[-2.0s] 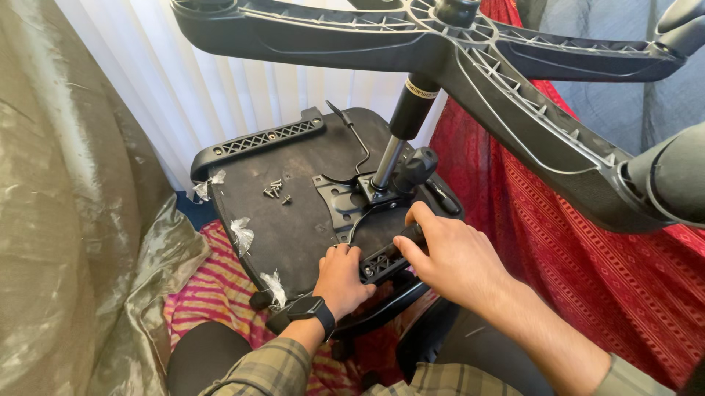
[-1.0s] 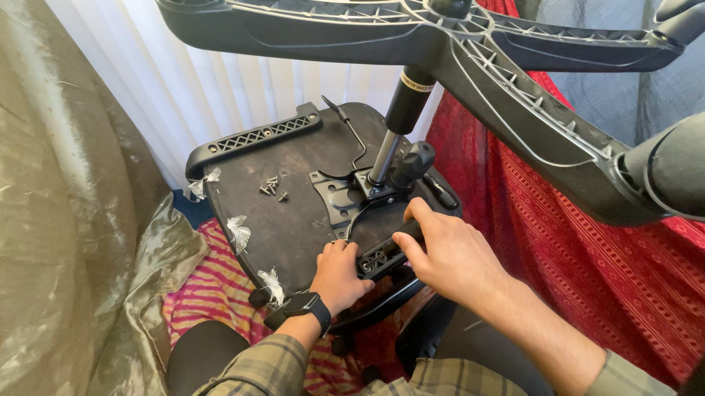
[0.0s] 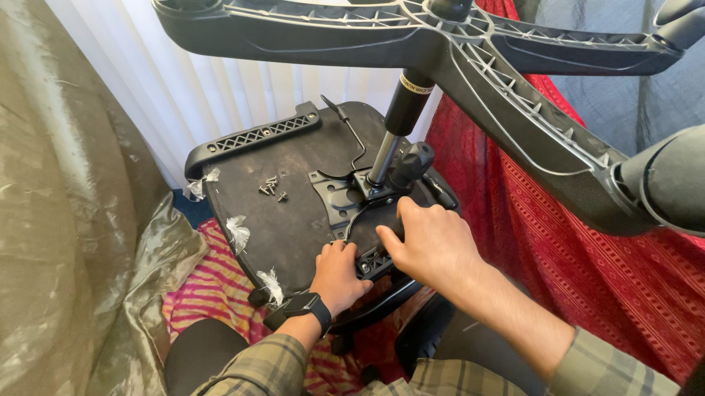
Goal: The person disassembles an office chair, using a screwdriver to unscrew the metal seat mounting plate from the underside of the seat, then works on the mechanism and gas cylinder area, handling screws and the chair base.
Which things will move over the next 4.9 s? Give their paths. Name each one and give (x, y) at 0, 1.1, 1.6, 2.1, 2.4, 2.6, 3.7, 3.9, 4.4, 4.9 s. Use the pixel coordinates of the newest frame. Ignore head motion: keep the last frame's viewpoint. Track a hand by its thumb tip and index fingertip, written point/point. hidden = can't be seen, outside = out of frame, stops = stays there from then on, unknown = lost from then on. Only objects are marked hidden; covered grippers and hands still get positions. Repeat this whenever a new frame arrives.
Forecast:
black-handled flathead screwdriver: (395, 230) (388, 209) (414, 206) (411, 202) (388, 212) (387, 217) (392, 202) (393, 195) (393, 185) (399, 177)
left hand: (368, 285)/(358, 258) (370, 266)/(360, 242) (388, 270)/(376, 243) (387, 265)/(376, 240) (365, 278)/(354, 250) (361, 288)/(350, 257) (374, 258)/(364, 232) (379, 250)/(369, 226) (374, 242)/(365, 222) (378, 238)/(367, 215)
right hand: (382, 232)/(409, 225) (384, 215)/(391, 196) (403, 204)/(432, 199) (404, 206)/(409, 190) (379, 209)/(401, 198) (380, 215)/(408, 203) (386, 212)/(395, 191) (396, 210)/(392, 189) (385, 193)/(401, 178) (389, 180)/(408, 172)

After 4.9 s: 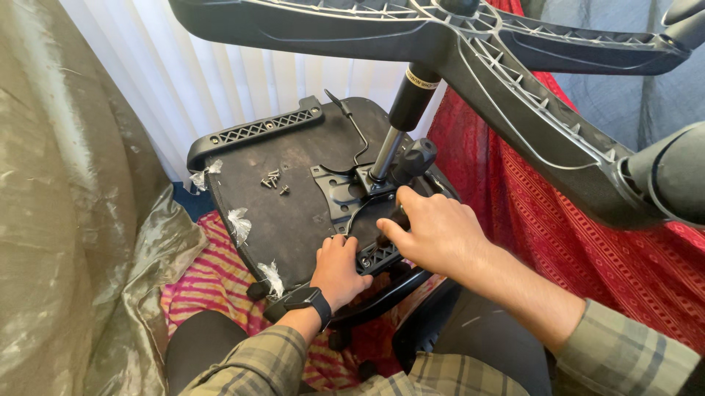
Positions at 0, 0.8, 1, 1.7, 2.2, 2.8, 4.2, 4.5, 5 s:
black-handled flathead screwdriver: (397, 220) (379, 197) (376, 201) (394, 191) (390, 196) (416, 178) (387, 161) (388, 164) (400, 160)
left hand: (368, 279)/(356, 249) (361, 260)/(350, 232) (355, 263)/(345, 236) (375, 246)/(364, 222) (373, 247)/(363, 224) (391, 233)/(380, 213) (372, 227)/(361, 205) (373, 226)/(362, 206) (385, 222)/(373, 202)
right hand: (384, 224)/(407, 212) (367, 201)/(388, 189) (365, 200)/(390, 195) (385, 203)/(398, 187) (376, 197)/(399, 190) (411, 174)/(424, 164) (375, 135)/(373, 165) (387, 126)/(378, 153) (385, 151)/(400, 149)

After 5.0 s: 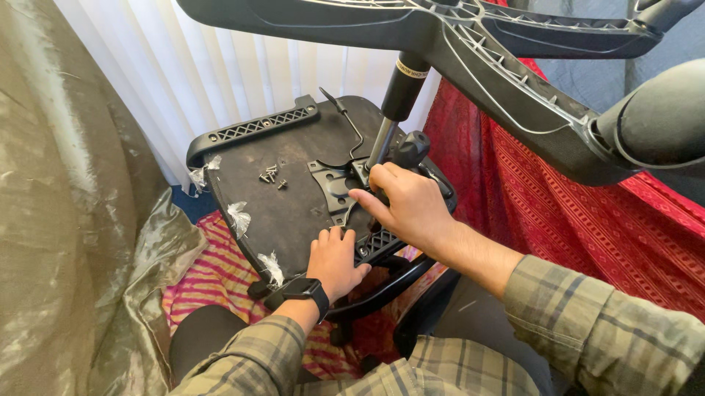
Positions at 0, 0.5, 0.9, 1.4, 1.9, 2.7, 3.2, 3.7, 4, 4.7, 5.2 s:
black-handled flathead screwdriver: (380, 204) (381, 189) (396, 196) (333, 225) (383, 237) (330, 346) (334, 347) (253, 330) (231, 288) (232, 295) (211, 320)
bunch of metal screws: (271, 176) (271, 176) (271, 176) (271, 176) (271, 176) (271, 176) (271, 176) (271, 176) (271, 176) (107, 204) (52, 221)
left hand: (367, 268)/(351, 242) (354, 278)/(342, 243) (350, 304)/(340, 258) (307, 329)/(306, 273) (293, 351)/(290, 295) (266, 295)/(254, 270) (257, 288)/(252, 284) (154, 264)/(150, 251) (159, 272)/(143, 239) (176, 235)/(131, 158) (120, 222)/(88, 207)
right hand: (358, 191)/(380, 187) (370, 164)/(384, 177) (379, 169)/(399, 178) (312, 203)/(340, 212) (366, 224)/(388, 238) (328, 372)/(328, 375) (304, 376)/(320, 392) (237, 368)/(258, 369) (231, 329)/(254, 305) (224, 335)/(252, 321) (192, 373)/(230, 360)

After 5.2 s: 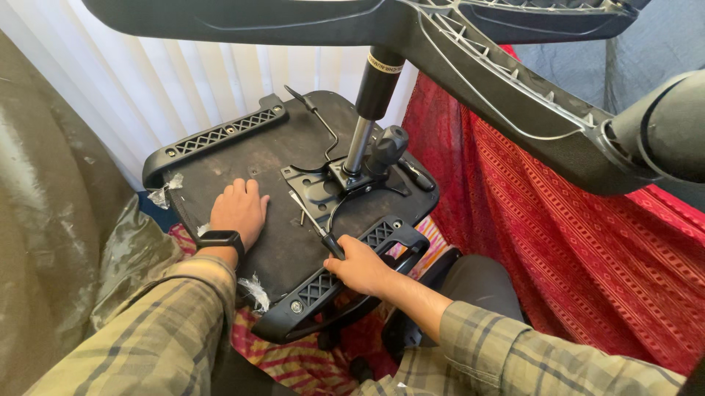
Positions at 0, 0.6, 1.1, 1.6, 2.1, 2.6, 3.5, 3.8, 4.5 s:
black-handled flathead screwdriver: (328, 240) (331, 241) (328, 249) (329, 244) (328, 242) (324, 243) (336, 253) (336, 257) (300, 284)
bunch of metal screws: (240, 198) hidden hidden hidden (239, 229) (263, 238) hidden hidden hidden
left hand: (270, 197)/(254, 190) (273, 209)/(265, 207) (273, 220)/(260, 218) (279, 227)/(264, 230) (251, 187)/(253, 210) (270, 206)/(280, 212) (293, 217)/(274, 216) (262, 237)/(257, 226) (219, 245)/(217, 236)
right hand: (326, 262)/(338, 259) (329, 265)/(341, 260) (325, 277)/(335, 273) (326, 272)/(334, 271) (322, 268)/(331, 269) (316, 268)/(324, 270) (321, 276)/(335, 285) (323, 282)/(335, 291) (293, 308)/(305, 296)

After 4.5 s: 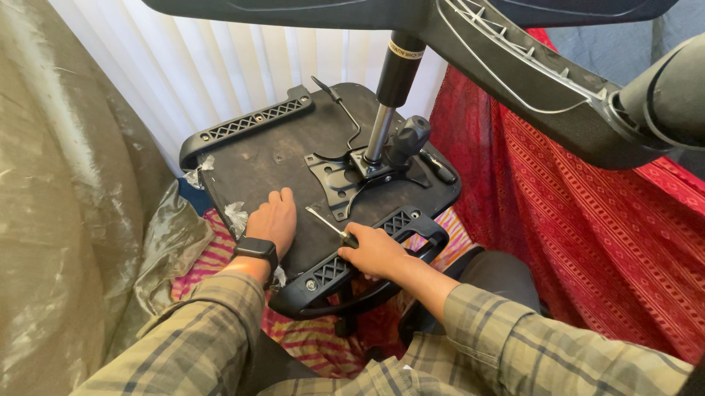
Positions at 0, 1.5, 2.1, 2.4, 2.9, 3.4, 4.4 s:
black-handled flathead screwdriver: (345, 236) (347, 238) (351, 240) (358, 240) (371, 226) (363, 229) (353, 228)
black chair seat with armrests: (313, 189) (316, 190) (313, 196) (310, 201) (324, 198) (333, 199) (337, 201)
left hand: (284, 210)/(284, 203) (241, 195)/(209, 202) (247, 204)/(237, 222) (253, 229)/(241, 248) (296, 247)/(290, 269) (326, 255)/(317, 287) (346, 239)/(344, 265)
right hand: (340, 252)/(348, 246) (338, 256)/(354, 241) (349, 258)/(354, 244) (367, 255)/(361, 245) (370, 241)/(376, 230) (367, 250)/(372, 231) (355, 240)/(360, 246)

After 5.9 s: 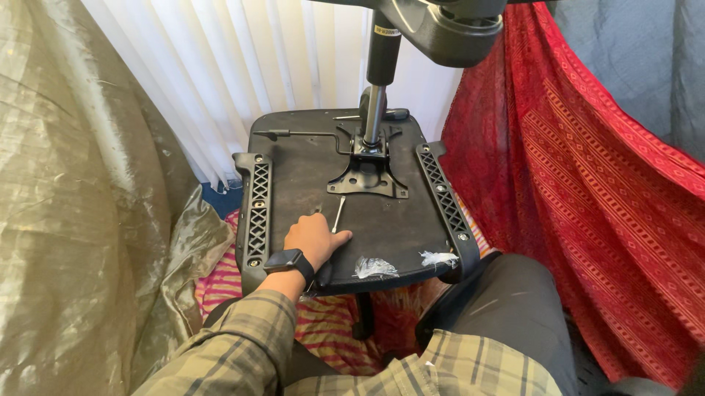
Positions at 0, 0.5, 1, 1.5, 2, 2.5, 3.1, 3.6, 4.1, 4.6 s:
black-handled flathead screwdriver: (332, 235) (312, 235) (297, 231) (297, 231) (297, 231) (297, 231) (297, 231) (297, 231) (297, 231) (306, 230)
chair base with gas cylinder and mounting plate: (382, 54) (382, 54) (382, 54) (374, 67) (370, 78) (364, 86) (352, 83) (341, 90) stops
left hand: (349, 235)/(322, 233) (326, 223)/(305, 227) (296, 216)/(283, 223) (297, 206)/(286, 217) (298, 207)/(288, 218) (300, 207)/(289, 218) (294, 207)/(283, 218) (293, 207)/(282, 217) (295, 207)/(286, 223) (277, 199)/(283, 204)

